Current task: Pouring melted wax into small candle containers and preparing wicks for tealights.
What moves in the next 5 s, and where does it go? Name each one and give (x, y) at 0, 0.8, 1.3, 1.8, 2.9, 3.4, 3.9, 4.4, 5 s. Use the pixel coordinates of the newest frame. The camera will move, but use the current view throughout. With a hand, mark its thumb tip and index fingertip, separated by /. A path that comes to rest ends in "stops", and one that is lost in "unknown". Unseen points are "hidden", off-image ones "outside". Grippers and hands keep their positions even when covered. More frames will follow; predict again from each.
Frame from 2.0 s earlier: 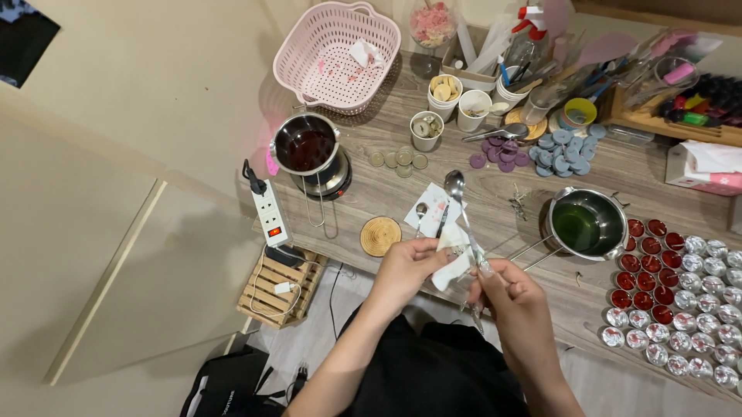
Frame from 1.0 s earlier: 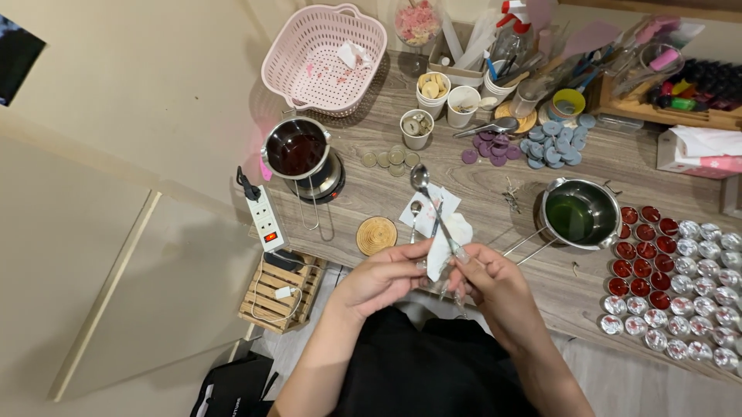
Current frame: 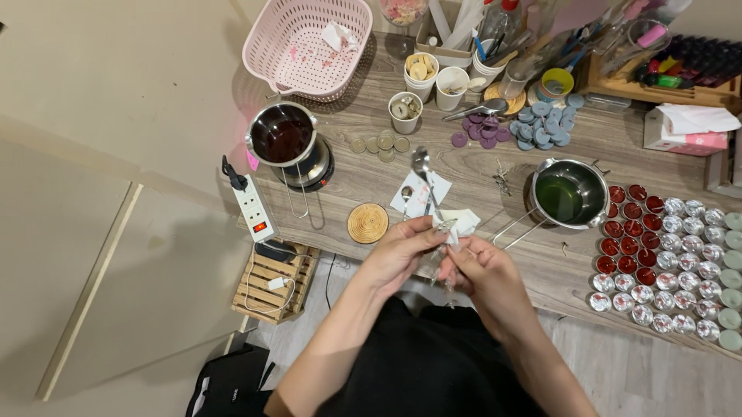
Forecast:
long metal spoon with tissue around its handle: (437, 212) (441, 210) (435, 207) (471, 190) (405, 198) (424, 193) (536, 216) (658, 260) (737, 290)
left hand: (440, 236)/(453, 229) (443, 230)/(448, 228) (439, 225)/(441, 222) (468, 212)/(472, 206) (412, 214)/(427, 215) (415, 204)/(435, 208) (537, 238)/(544, 257) (660, 294)/(659, 282) (594, 287)/(579, 255)
right hand: (454, 247)/(444, 252) (480, 217)/(442, 230) (475, 210)/(443, 223) (486, 213)/(470, 217) (420, 232)/(415, 218) (437, 231)/(423, 223) (547, 252)/(530, 245) (676, 295)/(664, 286) outside

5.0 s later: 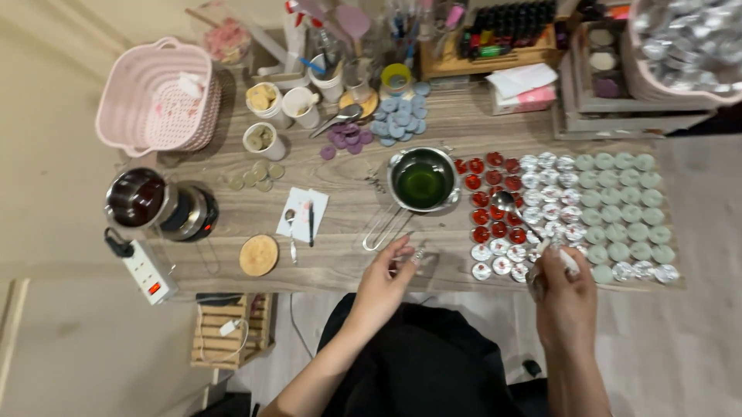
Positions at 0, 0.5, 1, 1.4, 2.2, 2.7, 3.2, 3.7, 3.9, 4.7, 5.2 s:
long metal spoon with tissue around its handle: (532, 232) (380, 216) (490, 231) (335, 213) (206, 207) (232, 185) (269, 177) (318, 174) (320, 171) (311, 173) (316, 170)
black tweezers: (311, 224) (311, 224) (311, 224) (311, 224) (317, 204) (329, 224) (377, 196) (469, 164) (470, 157) (466, 157) (461, 161)
left hand: (419, 263)/(410, 235) (385, 253)/(392, 233) (337, 239)/(340, 230) (347, 234)/(362, 217) (216, 217)/(239, 219) (239, 194)/(255, 197) (272, 187)/(291, 195) (313, 187)/(329, 196) (319, 183)/(334, 195) stops
right hand: (550, 250)/(544, 255) (401, 229)/(396, 229) (492, 240)/(490, 245) (358, 234)/(358, 225) (314, 233)/(310, 230) (327, 226)/(330, 224) (382, 190)/(381, 189) (466, 160)/(469, 161) (461, 156)/(466, 152) (460, 149)/(465, 157) (461, 152)/(465, 162)

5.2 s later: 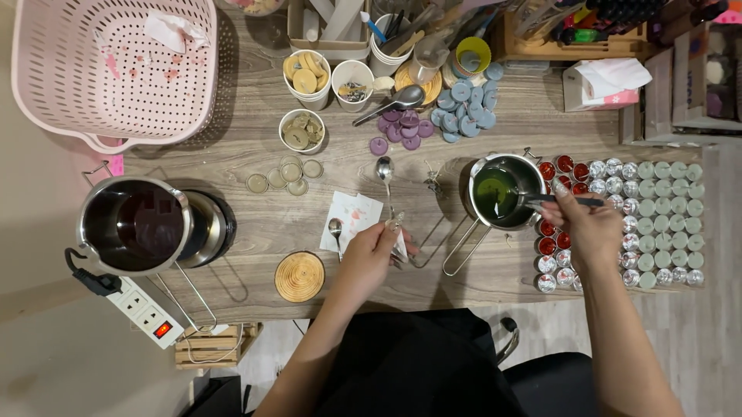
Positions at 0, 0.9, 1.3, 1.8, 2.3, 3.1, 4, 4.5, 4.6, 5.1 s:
long metal spoon with tissue around its handle: (391, 208) (386, 211) (395, 211) (438, 218) (579, 231) (640, 262) (649, 258) (623, 256) (597, 247) (315, 328)
black tweezers: (561, 199) (528, 176) (556, 191) (643, 224) outside outside outside (732, 301) (665, 275) (394, 281)
left hand: (396, 226)/(408, 240) (390, 225)/(402, 239) (397, 227)/(408, 243) (436, 240)/(444, 252) (572, 252)/(571, 267) (639, 282)/(633, 296) (649, 278)/(643, 292) (620, 269)/(618, 282) (595, 266)/(594, 277) (326, 346)/(348, 338)
right hand: (564, 190)/(562, 199) (518, 176)/(530, 176) (553, 185)/(560, 194) (641, 219)/(634, 232) outside outside outside (726, 298)/(716, 300) (665, 276)/(659, 273) (396, 285)/(388, 267)

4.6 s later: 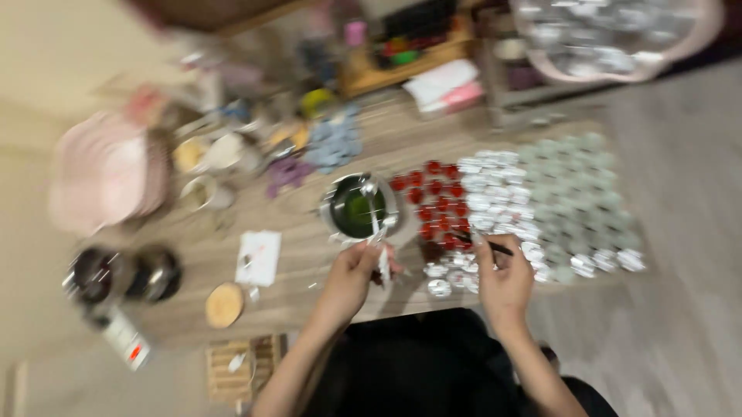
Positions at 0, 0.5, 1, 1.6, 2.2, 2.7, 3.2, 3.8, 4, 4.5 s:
long metal spoon with tissue around its handle: (376, 227) (128, 327) (125, 310) (204, 266) (425, 233) (580, 240) (561, 226) (446, 202) (420, 193) (403, 201)
black tweezers: (483, 242) (240, 293) (273, 270) (267, 248) stops
black office chair: (568, 400) (568, 400) (568, 400) (568, 400) (568, 400) (568, 400) outside outside (519, 405) (550, 392)
left hand: (372, 244)/(389, 257) (133, 340)/(163, 337) (128, 326)/(154, 327) (200, 286)/(220, 292) (422, 250)/(431, 266) (570, 262)/(570, 278) (552, 246)/(553, 262) (440, 226)/(448, 242) (417, 216)/(428, 233) (405, 216)/(421, 227)
right hand: (482, 243)/(485, 242) (242, 295)/(238, 281) (285, 265)/(281, 275) (298, 285)/(297, 269) (600, 298)/(588, 284) (631, 412)/(662, 400) outside (571, 374)/(573, 362) (590, 361)/(593, 353) (677, 360)/(677, 345)

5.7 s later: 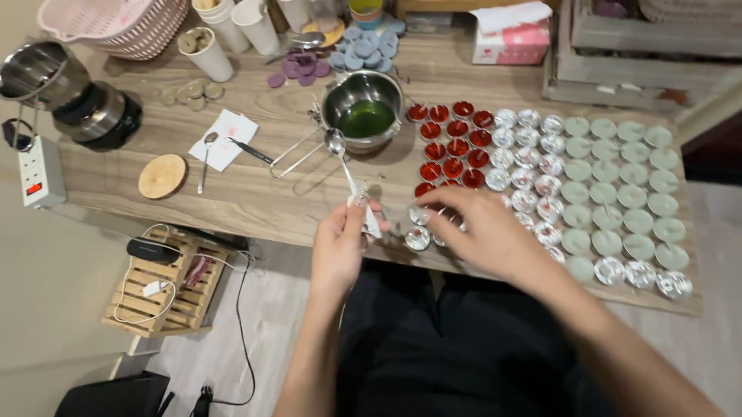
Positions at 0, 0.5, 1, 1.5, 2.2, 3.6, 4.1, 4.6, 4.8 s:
long metal spoon with tissue around its handle: (352, 185) (377, 156) (437, 133) (518, 143) (559, 156) outside outside (686, 259) (671, 257)
steel melting pot of green wax: (363, 110) (363, 110) (363, 110) (344, 119) (350, 120) (427, 125) (549, 179) (601, 210) (601, 212)
left hand: (361, 200)/(381, 210) (385, 172)/(404, 165) (397, 170)/(398, 155) (311, 178)/(276, 157) (339, 178)/(346, 182) (405, 209)/(393, 234) (499, 259)/(485, 280) (541, 288)/(519, 307) (544, 289)/(523, 308)
right hand: (428, 215)/(421, 199) (403, 175)/(387, 181) (461, 155)/(447, 156) (542, 162)/(531, 158) (595, 163)/(583, 165) outside outside (730, 261)/(723, 255) (712, 258)/(704, 253)

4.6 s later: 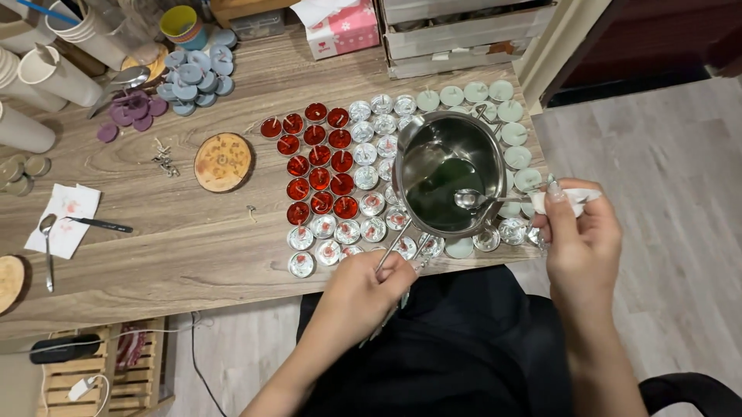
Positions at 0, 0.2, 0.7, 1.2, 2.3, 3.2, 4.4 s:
long metal spoon with tissue around its handle: (524, 200) (515, 201) (512, 208) (542, 213) (561, 221) (520, 218) (549, 243)
steel melting pot of green wax: (451, 174) (451, 176) (448, 178) (425, 170) (428, 178) (449, 185) (426, 177)
right hand: (554, 193)/(549, 188) (543, 193)/(538, 189) (544, 201)/(535, 195) (577, 208)/(570, 202) (596, 225)/(591, 216) (552, 216)/(544, 208) (581, 244)/(577, 239)

